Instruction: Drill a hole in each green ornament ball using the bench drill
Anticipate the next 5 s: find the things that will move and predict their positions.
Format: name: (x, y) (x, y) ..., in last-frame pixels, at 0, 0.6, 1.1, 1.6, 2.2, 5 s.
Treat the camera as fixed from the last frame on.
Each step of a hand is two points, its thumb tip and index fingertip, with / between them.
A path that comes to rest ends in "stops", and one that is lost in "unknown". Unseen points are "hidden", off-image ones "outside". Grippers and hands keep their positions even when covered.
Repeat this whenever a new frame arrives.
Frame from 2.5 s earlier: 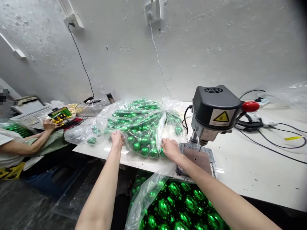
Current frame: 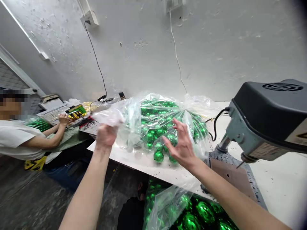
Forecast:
large knotted plastic bag of green balls: (162, 128) (152, 136) (154, 137) (159, 135) (155, 137) (162, 120)
right hand: (165, 137)/(172, 119) (119, 102)/(118, 107) (139, 77)/(137, 82) (126, 116)/(136, 97) (170, 70)/(159, 84) (136, 147)/(136, 138)

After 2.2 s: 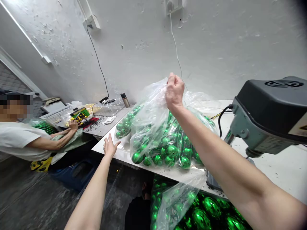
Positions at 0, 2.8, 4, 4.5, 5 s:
large knotted plastic bag of green balls: (163, 133) (161, 121) hidden (159, 126) (160, 127)
right hand: (175, 69)/(164, 83) (141, 145)/(141, 137) (177, 136)/(175, 131) (165, 152)/(163, 145) (177, 156)/(177, 142)

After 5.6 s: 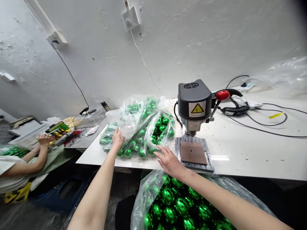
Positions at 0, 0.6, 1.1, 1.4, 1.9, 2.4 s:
large knotted plastic bag of green balls: (138, 128) (143, 132) (141, 132) (138, 133) (138, 133) (133, 134)
left hand: (123, 137)/(123, 130) (122, 145)/(115, 136) (132, 149)/(125, 141) (138, 146)/(119, 140) unknown
right hand: (160, 159)/(154, 153) (158, 173)/(151, 167) (117, 119)/(117, 108) (108, 126)/(108, 116) (131, 89)/(132, 89) (116, 103)/(118, 100)

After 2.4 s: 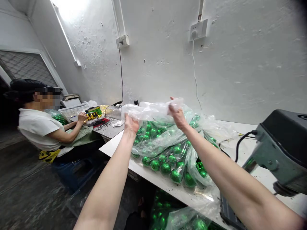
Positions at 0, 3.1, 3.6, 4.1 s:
large knotted plastic bag of green balls: (172, 144) (176, 147) (181, 147) (177, 147)
left hand: (131, 107)/(138, 108) (164, 132)/(153, 120) unknown
right hand: (168, 104)/(168, 101) (172, 118)/(168, 118) (168, 127)/(168, 130) (160, 134)/(157, 137)

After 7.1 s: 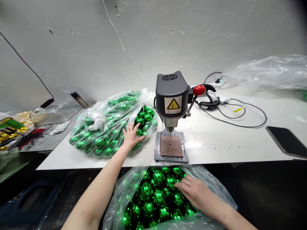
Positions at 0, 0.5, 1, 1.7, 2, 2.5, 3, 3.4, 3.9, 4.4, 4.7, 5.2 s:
drill feed lever with red knob: (199, 90) (199, 90) (199, 90) (199, 90) (201, 91) (193, 91) (199, 90) (200, 90) (200, 89) (197, 92) (200, 103) (202, 127)
shiny green ornament ball: hidden hidden hidden (156, 131) (157, 149) (163, 144) (165, 143) (171, 139) (174, 141) (172, 141) stops
left hand: (144, 136)/(139, 123) (144, 142)/(142, 128) (152, 133)/(154, 129) (147, 124)/(153, 126) (153, 142)/(152, 141) (166, 147)/(159, 135) (161, 140)/(159, 137) (171, 141)/(166, 133) (177, 146)/(172, 136) stops
right hand: (182, 189)/(175, 188) (190, 193)/(182, 192) (194, 190)/(185, 188) (205, 78)/(201, 78) (211, 72)/(197, 84) (190, 78)/(188, 84) (195, 69)/(194, 75) (199, 59)/(194, 76) (196, 63)/(190, 78) (190, 68)/(199, 88) (194, 82)/(204, 106) (196, 119)/(203, 137)

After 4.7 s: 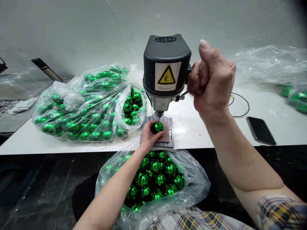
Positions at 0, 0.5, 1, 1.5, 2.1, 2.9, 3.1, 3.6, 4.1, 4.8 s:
drill feed lever with red knob: (201, 80) (197, 112) (195, 113) (198, 79) (197, 80) (198, 79) (198, 79) (199, 79) (197, 102) (195, 112)
shiny green ornament ball: (158, 127) (158, 127) (158, 128) (166, 195) stops
shiny green ornament ball: hidden hidden hidden hidden (128, 105) (155, 123) (156, 124) (158, 127) stops
left hand: (164, 132)/(157, 123) (164, 132)/(157, 123) (164, 131)/(157, 123) (145, 130)/(142, 134) (124, 101)/(126, 100) (155, 124)/(152, 118) (158, 127)/(154, 119) (162, 131)/(157, 123) stops
right hand: (199, 43)/(204, 84) (193, 101)/(195, 125) (192, 97)/(195, 120) (199, 45)/(200, 77) (200, 43)/(200, 77) (209, 33)/(203, 76) (213, 32)/(204, 76) (202, 42)/(204, 79) (196, 83)/(197, 112) (189, 99)/(198, 120)

